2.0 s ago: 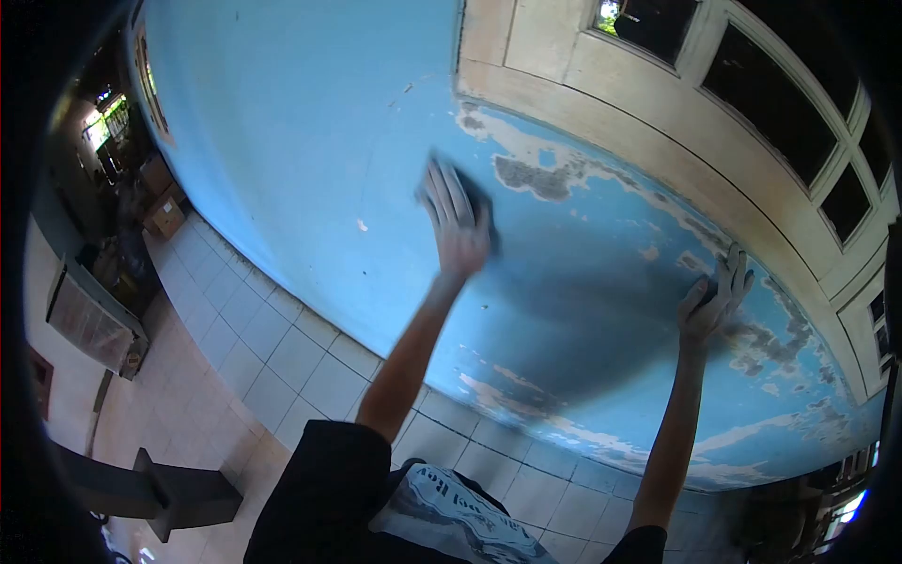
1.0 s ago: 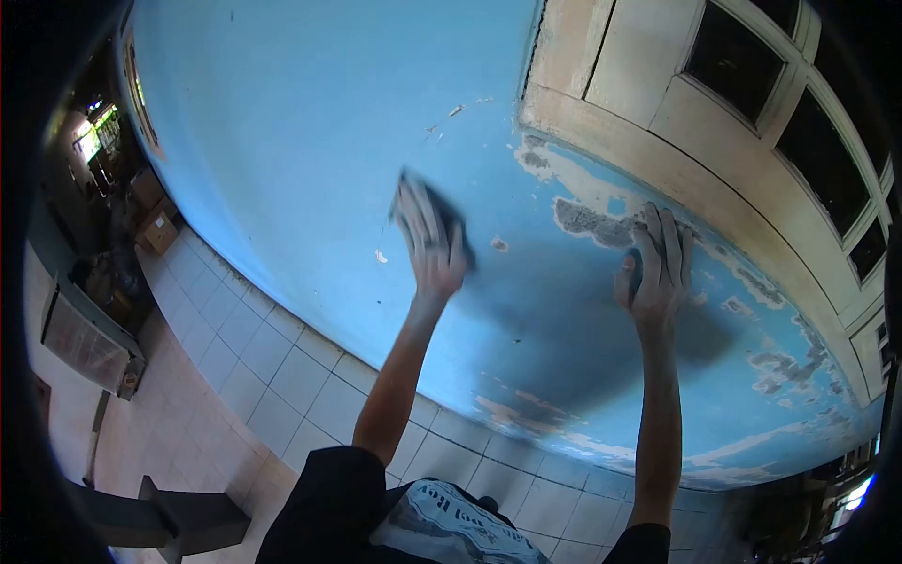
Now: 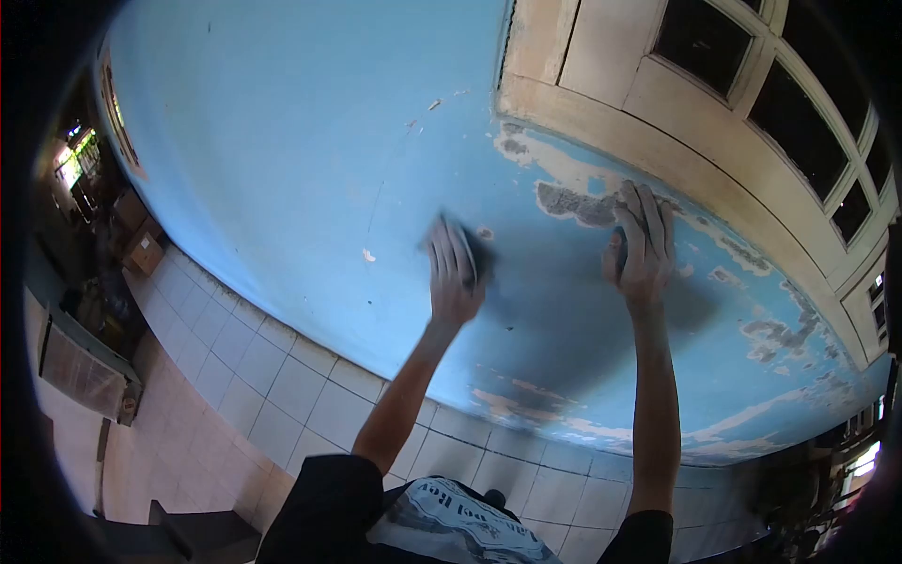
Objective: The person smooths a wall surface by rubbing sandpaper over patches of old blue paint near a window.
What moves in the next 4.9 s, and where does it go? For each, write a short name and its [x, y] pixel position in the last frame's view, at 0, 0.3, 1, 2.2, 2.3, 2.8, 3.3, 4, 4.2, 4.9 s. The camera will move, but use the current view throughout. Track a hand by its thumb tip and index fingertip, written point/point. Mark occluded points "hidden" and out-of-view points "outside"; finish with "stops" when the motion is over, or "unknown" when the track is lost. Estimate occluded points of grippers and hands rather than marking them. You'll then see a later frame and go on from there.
gray sandpaper sheet: [450, 244] [440, 209] [460, 275] [483, 253] [483, 258] [449, 243] [539, 168] [460, 241] [472, 223] [495, 163]
left hand: [483, 254]/[447, 218] [486, 237]/[444, 198] [488, 282]/[458, 249] [475, 293]/[490, 269] [466, 293]/[473, 273] [427, 269]/[422, 261] [374, 152]/[382, 122] stops
right hand: [627, 228]/[622, 206] [627, 233]/[621, 211] [625, 232]/[620, 204] [512, 283]/[495, 254] [491, 291]/[459, 270] [462, 273]/[436, 258] [497, 196]/[496, 155] [445, 270]/[427, 245] [460, 247]/[448, 215] [448, 198]/[441, 165]

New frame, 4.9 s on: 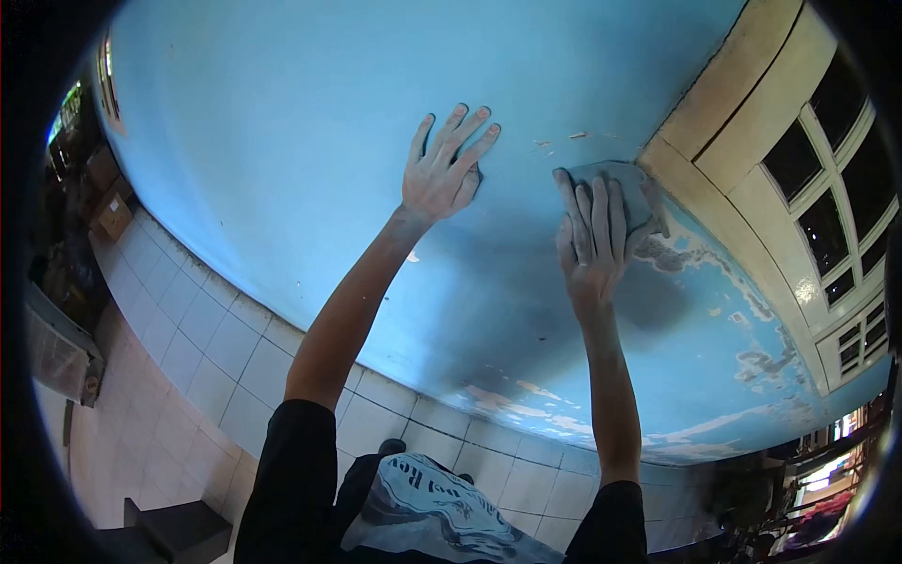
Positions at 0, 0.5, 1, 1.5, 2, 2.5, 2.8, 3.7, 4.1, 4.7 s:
gray sandpaper sheet: [612, 206] [579, 193] [571, 179] [610, 189] [600, 192] [635, 163] [548, 232] [557, 197] [481, 237] [441, 274]
left hand: [466, 159]/[494, 128] [467, 160]/[496, 129] [469, 160]/[492, 131] [466, 160]/[494, 131] [467, 161]/[493, 134] [469, 162]/[497, 136] [467, 161]/[495, 134] [453, 148]/[487, 127] [458, 144]/[482, 114] [452, 145]/[483, 116]
right hand: [552, 224]/[557, 191] [541, 217]/[534, 185] [540, 206]/[528, 178] [560, 208]/[548, 165] [542, 207]/[534, 161] [564, 181]/[576, 137] [509, 252]/[503, 216] [530, 208]/[526, 172] [464, 251]/[461, 225] [455, 273]/[430, 257]

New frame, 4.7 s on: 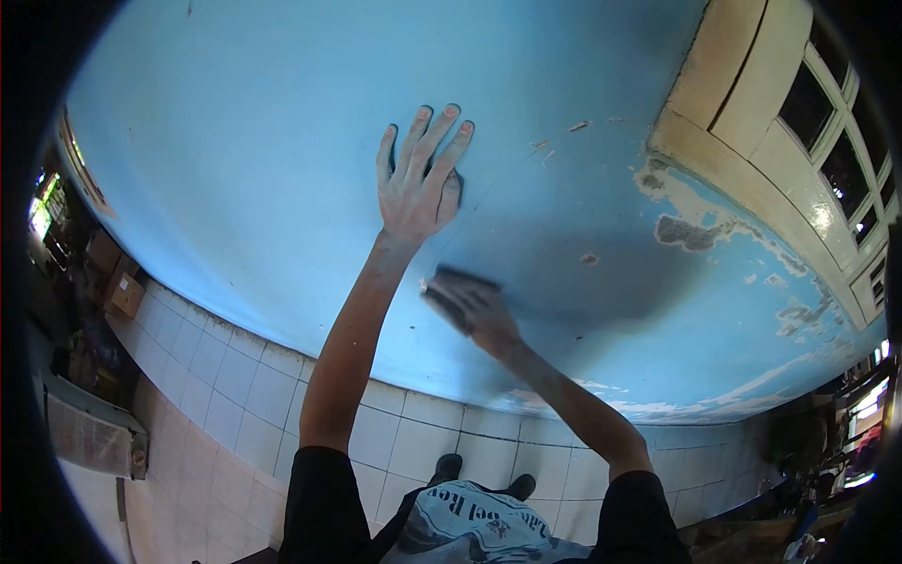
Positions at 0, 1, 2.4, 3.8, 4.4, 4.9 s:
gray sandpaper sheet: [462, 295] [672, 279] [681, 287] [663, 259] [624, 254] [618, 230]
left hand: [440, 166]/[467, 126] [488, 216]/[500, 173] [531, 223]/[519, 178] unknown
right hand: [476, 291]/[447, 279] [626, 269]/[665, 257] [638, 287]/[658, 257] [645, 291]/[663, 252] [600, 286]/[608, 250] [569, 249]/[595, 211]

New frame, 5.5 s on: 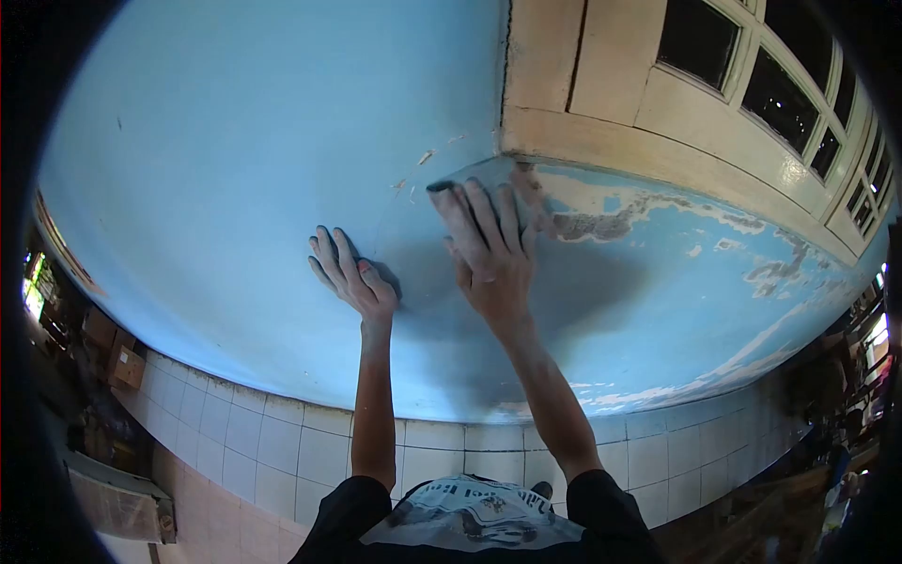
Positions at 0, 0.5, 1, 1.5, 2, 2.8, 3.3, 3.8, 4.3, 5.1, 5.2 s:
gray sandpaper sheet: [489, 199] [458, 247] [516, 184] [455, 215] [454, 188] [458, 218] [463, 288] [528, 244] [550, 246] [647, 262] [704, 243]
left hand: [363, 265]/[333, 230] [356, 264]/[335, 230] [356, 268]/[338, 231] [356, 270]/[337, 235] [356, 278]/[338, 233] [361, 284]/[340, 234] unknown
right hand: [450, 249]/[444, 207] [445, 280]/[417, 245] [479, 234]/[470, 191] [448, 237]/[417, 215] [440, 238]/[412, 206] [443, 260]/[411, 234] [462, 312]/[429, 298] [496, 274]/[508, 238] [506, 286]/[497, 246] [602, 280]/[632, 245] [644, 246]/[681, 220]

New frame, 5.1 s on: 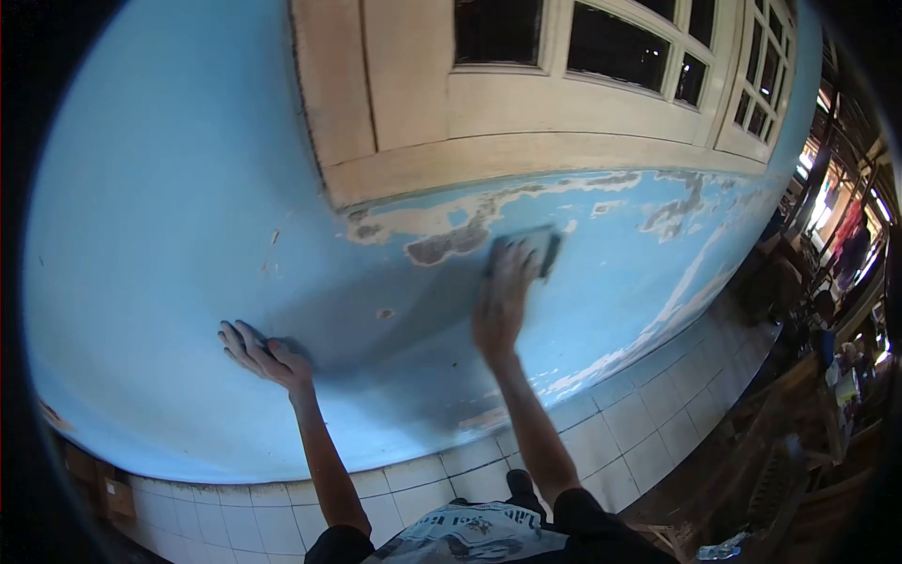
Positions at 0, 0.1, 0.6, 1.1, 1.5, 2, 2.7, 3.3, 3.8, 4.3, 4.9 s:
gray sandpaper sheet: [524, 254] [574, 216] [587, 184] [564, 193] [550, 247] [549, 263] [521, 221] [517, 273] [473, 286] [458, 270] [506, 231]
left hand: [270, 344]/[236, 323] [271, 343]/[235, 322] [361, 313]/[323, 289] [364, 311]/[322, 286] unknown
right hand: [487, 285]/[503, 244] [514, 241]/[543, 204] [529, 214]/[559, 175] [516, 216]/[542, 184] [520, 281]/[539, 249] [505, 298]/[518, 258] [508, 272]/[490, 249] [502, 311]/[485, 288] [457, 321]/[438, 305] [441, 310]/[419, 295] [478, 262]/[469, 234]

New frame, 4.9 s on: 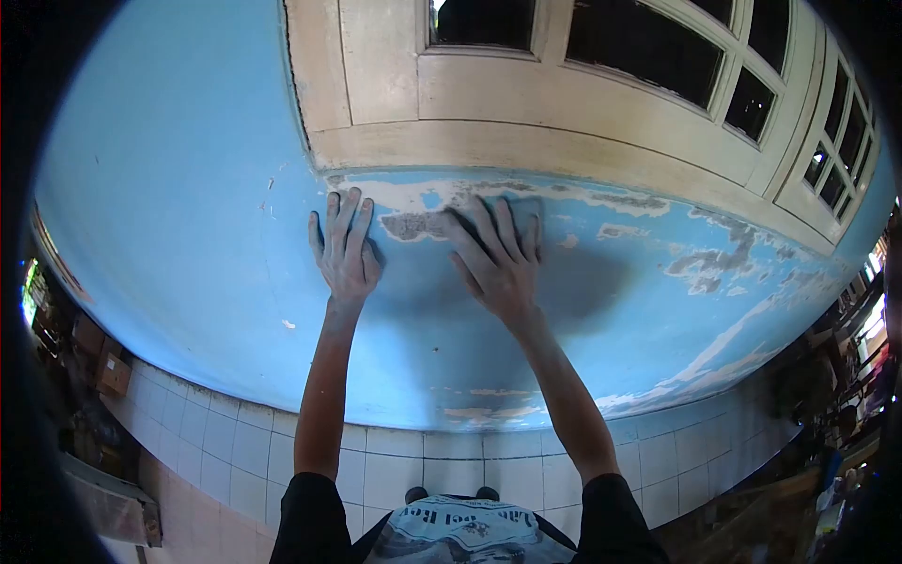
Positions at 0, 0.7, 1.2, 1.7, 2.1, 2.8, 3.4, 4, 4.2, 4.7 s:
gray sandpaper sheet: [493, 228] [528, 258] [576, 266] [662, 281] [680, 283] [665, 284] [678, 284] [684, 290] [689, 288] [675, 281]
left hand: [360, 238]/[362, 199] [399, 243]/[400, 203] [434, 243]/[430, 201] unknown
right hand: [459, 252]/[449, 221] [492, 272]/[488, 251] [539, 280]/[543, 257] [635, 271]/[650, 250] [672, 270]/[685, 254] [645, 278]/[665, 257] [645, 281]/[663, 257] [667, 288]/[685, 266] [665, 285]/[677, 261] [657, 275]/[673, 250]

